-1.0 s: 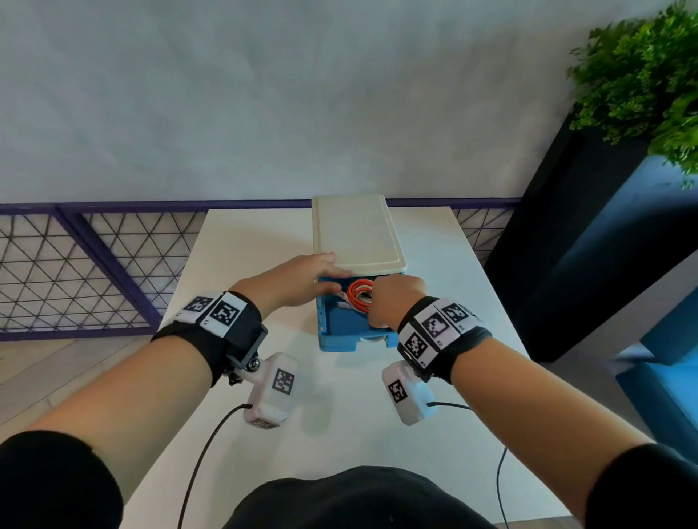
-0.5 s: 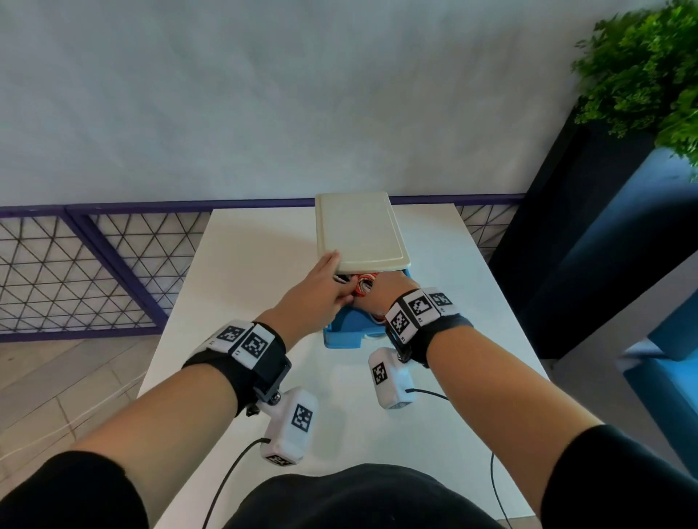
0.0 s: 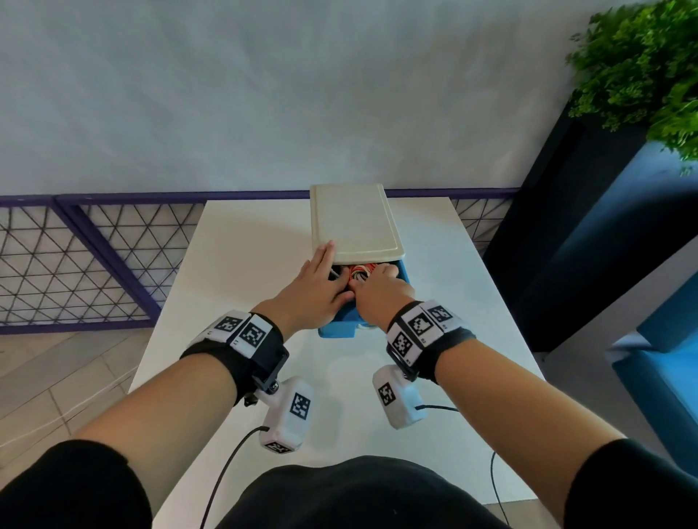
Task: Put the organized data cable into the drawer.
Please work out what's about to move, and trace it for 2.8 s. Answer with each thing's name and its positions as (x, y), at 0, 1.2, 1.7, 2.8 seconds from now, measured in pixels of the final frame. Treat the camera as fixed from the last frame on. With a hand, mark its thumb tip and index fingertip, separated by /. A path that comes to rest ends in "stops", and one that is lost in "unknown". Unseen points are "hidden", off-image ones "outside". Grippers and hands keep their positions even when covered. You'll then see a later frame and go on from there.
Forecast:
coiled red and white data cable: (362, 273) (359, 286) (359, 287) (358, 277)
blue plastic drawer: (351, 309) (351, 309) (351, 309) (354, 287)
left hand: (349, 293)/(346, 270) (326, 267)/(325, 264) (324, 263)/(326, 267) (351, 298)/(344, 260)
right hand: (354, 280)/(371, 268) (358, 293)/(376, 285) (362, 290)/(380, 286) (373, 264)/(374, 261)

